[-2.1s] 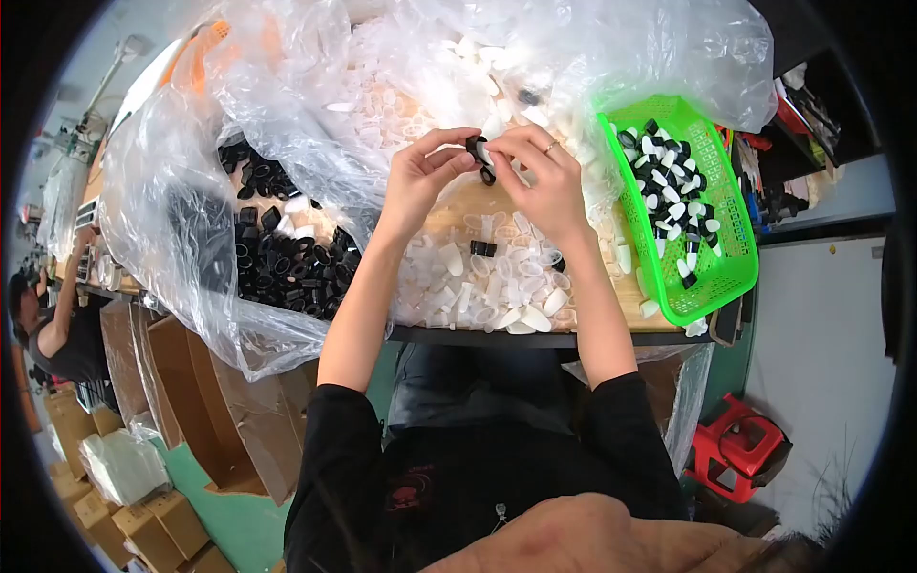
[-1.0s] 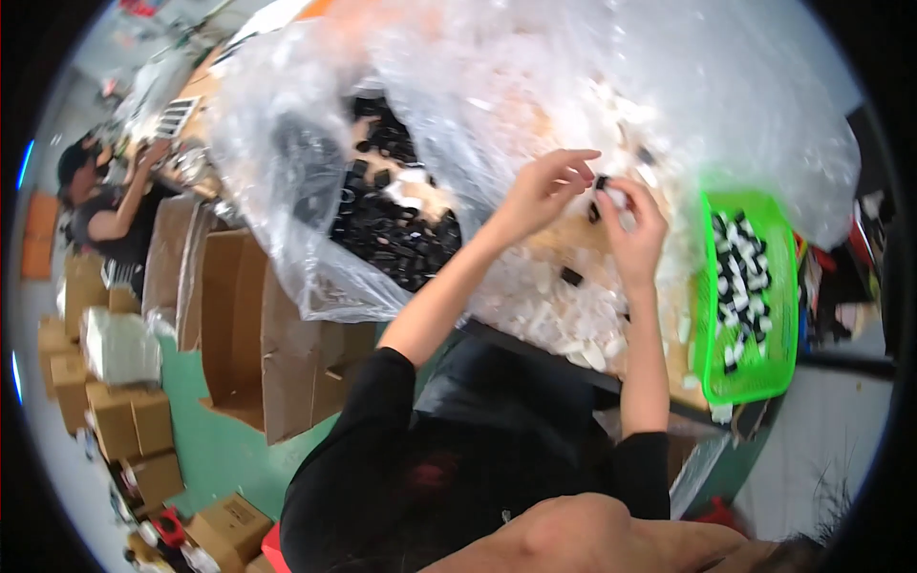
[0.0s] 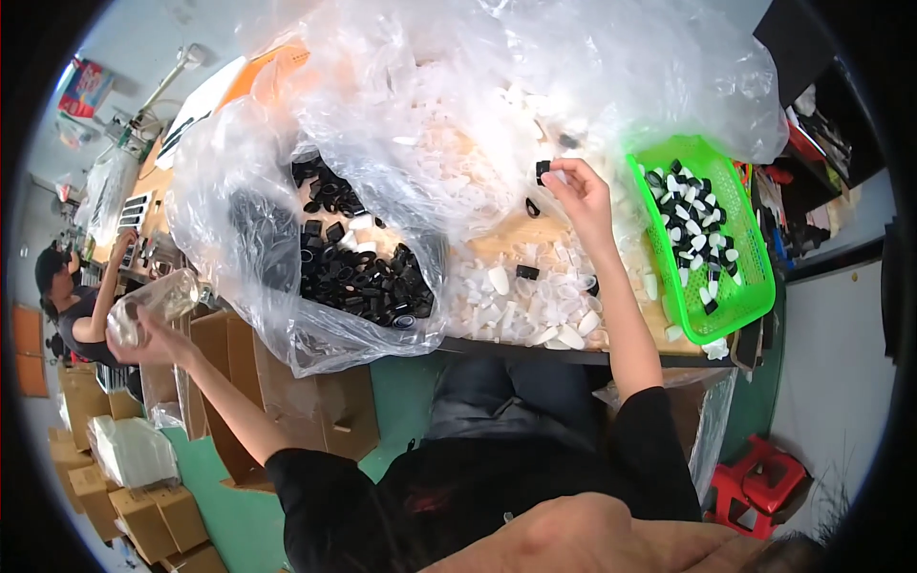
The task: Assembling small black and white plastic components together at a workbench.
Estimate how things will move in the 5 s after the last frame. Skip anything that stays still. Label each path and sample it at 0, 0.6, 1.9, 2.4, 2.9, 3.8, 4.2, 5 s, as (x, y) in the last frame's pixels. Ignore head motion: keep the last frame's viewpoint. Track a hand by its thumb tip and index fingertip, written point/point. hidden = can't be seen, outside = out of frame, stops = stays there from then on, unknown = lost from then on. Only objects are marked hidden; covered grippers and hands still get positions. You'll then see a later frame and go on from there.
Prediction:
clear drinking bottle with cream lid: (152, 308) (535, 417) (513, 415) (232, 360) (164, 254) (176, 244) stops
black oval plastic sleeve: (543, 170) (527, 179) (520, 211) (524, 207) (531, 203) (547, 164) (536, 170) (537, 172)
white tapered plastic insert: (557, 176) (547, 186) (537, 203) (541, 199) (548, 195) (561, 177) (549, 172) (549, 176)
left hand: (141, 301)/(113, 325) (429, 514)/(438, 439) (533, 518)/(383, 511) (252, 326)/(187, 340) (185, 240)/(150, 249) (543, 172)/(551, 158) (525, 170)/(534, 157) (527, 177)/(540, 160)
right hand: (546, 179)/(550, 170) (532, 190)/(540, 165) (531, 219)/(527, 199) (535, 214)/(530, 193) (541, 208)/(537, 188) (549, 184)/(557, 171) (554, 180)/(567, 175) (552, 182)/(563, 180)

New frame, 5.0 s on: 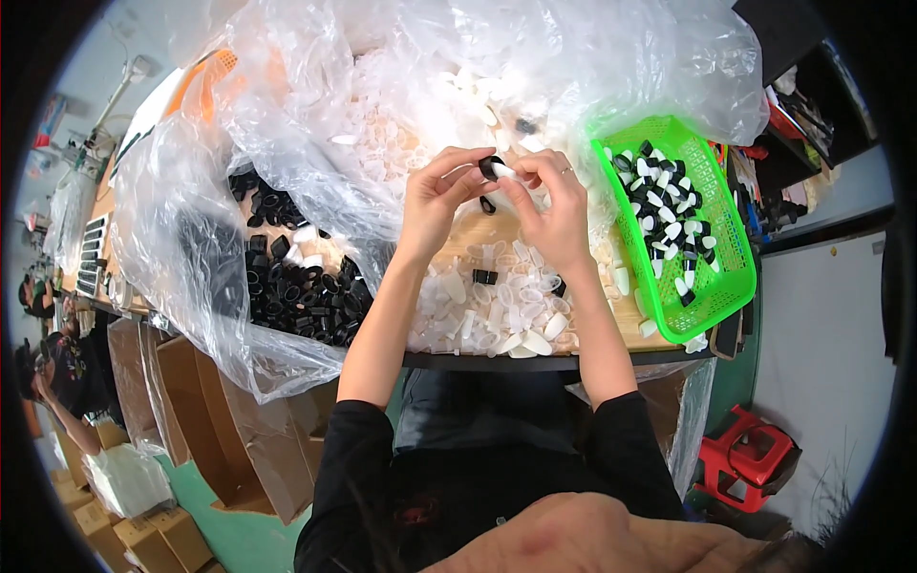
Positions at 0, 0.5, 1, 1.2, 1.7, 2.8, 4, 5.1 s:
black oval plastic sleeve: (489, 168) (496, 164) (500, 163) (512, 157) (499, 163) (462, 151) (489, 173) (484, 177)
white tapered plastic insert: (503, 170) (509, 168) (483, 169) (489, 164) (479, 174) (459, 155) (492, 175) hidden
left hand: (478, 173)/(492, 153) (473, 166)/(471, 141) (482, 169)/(482, 170) (475, 164)/(478, 171) (492, 174)/(493, 157) (466, 165)/(463, 142) (487, 184)/(492, 161) (492, 191)/(495, 168)
right hand: (507, 178)/(519, 175) (498, 181)/(527, 157) (504, 181)/(514, 164) (513, 176)/(513, 157) (506, 177)/(501, 163) (502, 259)/(503, 250) (510, 182)/(503, 175) (505, 189)/(500, 177)

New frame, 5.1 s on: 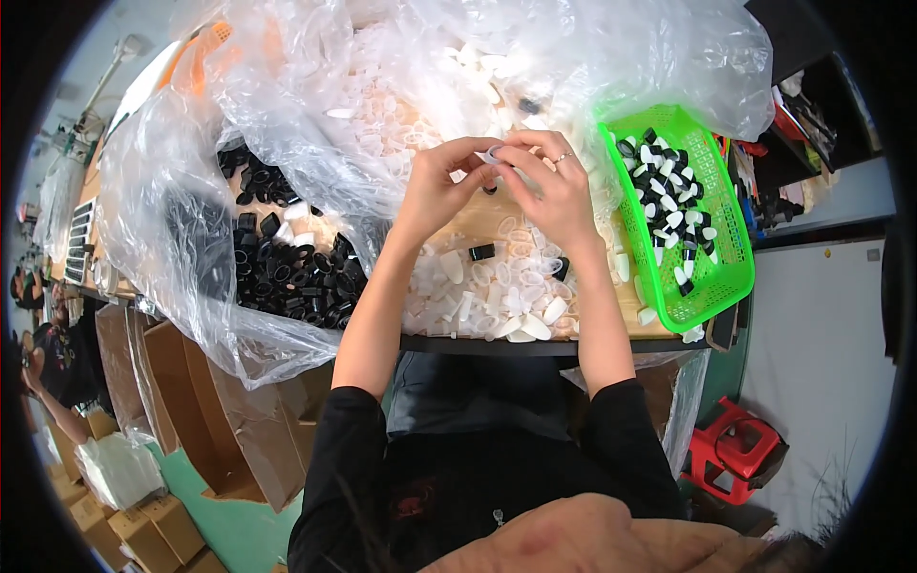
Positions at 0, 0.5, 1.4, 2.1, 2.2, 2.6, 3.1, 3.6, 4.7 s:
black oval plastic sleeve: (489, 155) (498, 146) (664, 147) hidden hidden hidden hidden hidden hidden
black oval plastic sleeve: (490, 188) (490, 188) (490, 188) (482, 190) (482, 184) (482, 165) hidden hidden hidden
black oval plastic sleeve: hidden hidden hidden (446, 131) (449, 135) (452, 134) (447, 130) (446, 131) (479, 144)
left hand: (496, 170)/(500, 146) (490, 157)/(497, 140) (292, 183)/(298, 163) (437, 125)/(444, 119) (439, 127)/(450, 123) (453, 138)/(460, 123) (445, 137)/(450, 117) (443, 139)/(447, 120) (470, 150)/(476, 133)
right hand: (510, 168)/(506, 155) (510, 158)/(507, 143) (650, 138)/(661, 129) (497, 179)/(490, 179) (502, 179)/(494, 180) (489, 190)/(479, 183) (488, 186)/(480, 180) (454, 198)/(450, 192) (525, 139)/(527, 128)

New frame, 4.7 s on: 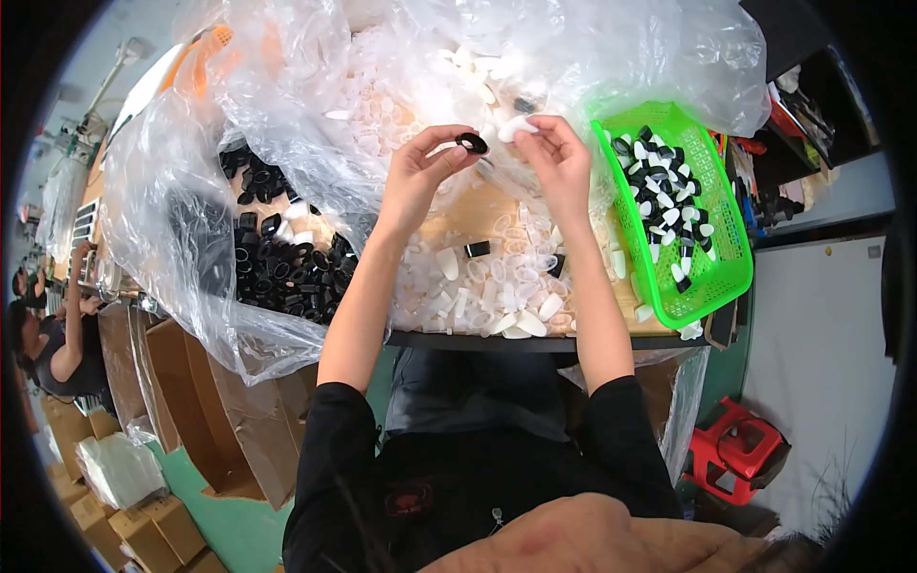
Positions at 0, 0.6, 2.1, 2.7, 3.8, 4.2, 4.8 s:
black oval plastic sleeve: (471, 143) (470, 145) (481, 142) (477, 145) (491, 142) stops
white tapered plastic insert: (514, 129) (486, 142) (474, 148) stops
left hand: (462, 150)/(468, 133) (463, 154)/(470, 133) (469, 156)/(472, 145) (469, 156)/(468, 152) (465, 151)/(467, 153) (470, 153)/(468, 160) (469, 154)/(464, 165)
right hand: (516, 137)/(519, 127) (487, 152)/(492, 142) (486, 160)/(498, 148) (486, 158)/(492, 141) (499, 153)/(495, 142) stops

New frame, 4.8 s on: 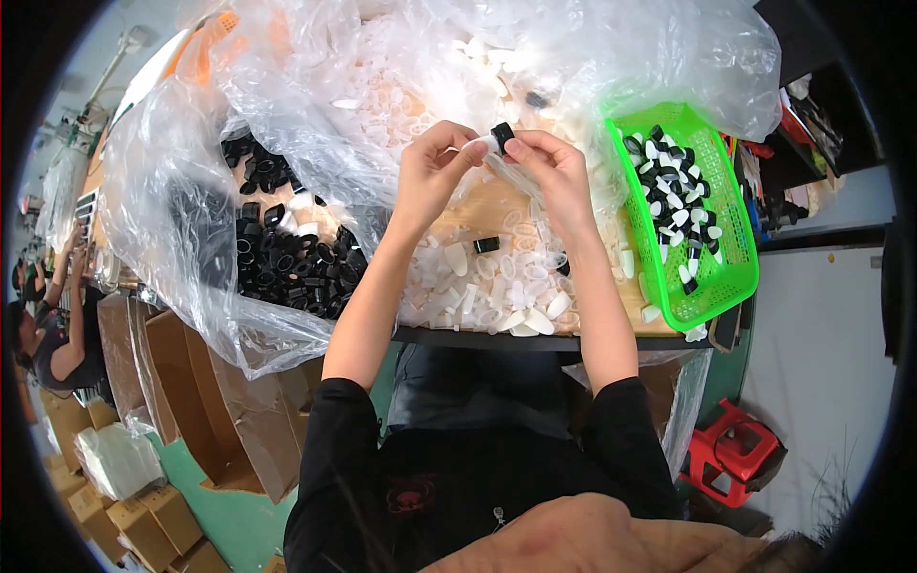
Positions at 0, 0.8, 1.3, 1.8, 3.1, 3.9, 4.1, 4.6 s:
black oval plastic sleeve: (503, 138) (473, 130) (472, 126) (491, 142) (459, 127) (481, 139) (495, 150) (492, 147)
white tapered plastic insert: (484, 145) (463, 138) (472, 128) (492, 144) hidden (481, 140) hidden hidden
left hand: (484, 148)/(478, 159) (473, 143)/(474, 123) (466, 139)/(461, 114) (484, 153)/(485, 132) (460, 134)/(461, 125) (483, 155)/(482, 130) (499, 161)/(501, 139) (491, 150)/(499, 138)
right hand: (512, 147)/(506, 137) (516, 138)/(505, 140) (500, 172)/(496, 165) (513, 154)/(516, 144) (579, 147)/(574, 140) (504, 165)/(501, 157) (516, 144)/(519, 137) (499, 147)/(500, 144)

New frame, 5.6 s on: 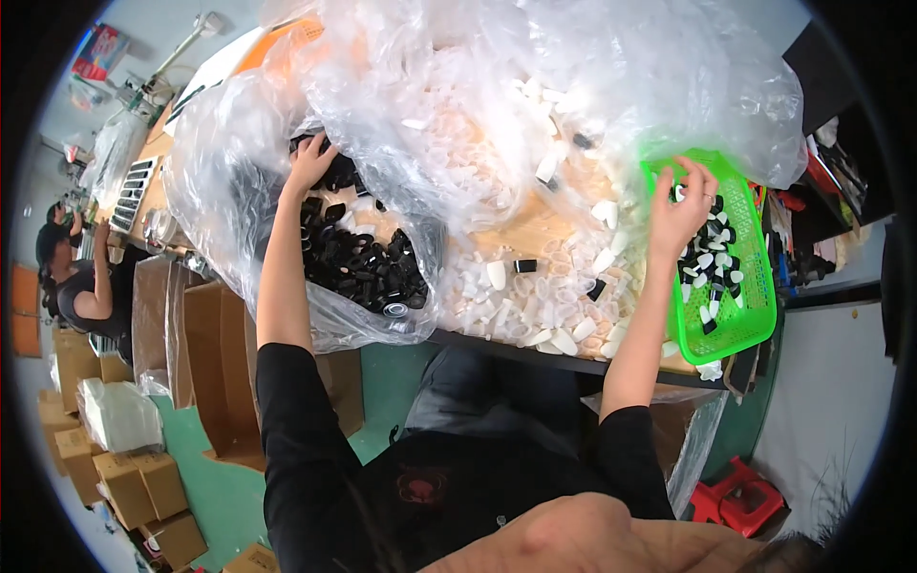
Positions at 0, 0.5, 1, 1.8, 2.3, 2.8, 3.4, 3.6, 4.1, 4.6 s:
black oval plastic sleeve: hidden hidden (474, 192) (531, 142) (528, 161) (550, 167) (551, 171) (554, 169) (563, 167) (562, 165)
white tapered plastic insert: (547, 166) (547, 166) (547, 166) (547, 166) (555, 163) (564, 160) (568, 174) (568, 173) (547, 171) (546, 173)
left hand: (332, 142)/(321, 127) (405, 213)/(404, 204) (466, 182)/(465, 180) (522, 138)/(523, 142) (524, 161)/(534, 149) (539, 171)/(547, 155) (540, 173)/(547, 157) (540, 172)/(544, 153) (546, 176)/(548, 172) (541, 174)/(538, 179)
right hand: (667, 170)/(678, 158) (644, 175)/(645, 165) (579, 203)/(575, 197) (555, 250)/(549, 240) (554, 176)/(544, 165) (569, 172)/(577, 164) (552, 181)/(564, 170) (551, 181)/(575, 164) (560, 178)/(570, 170) (565, 175)/(564, 165)

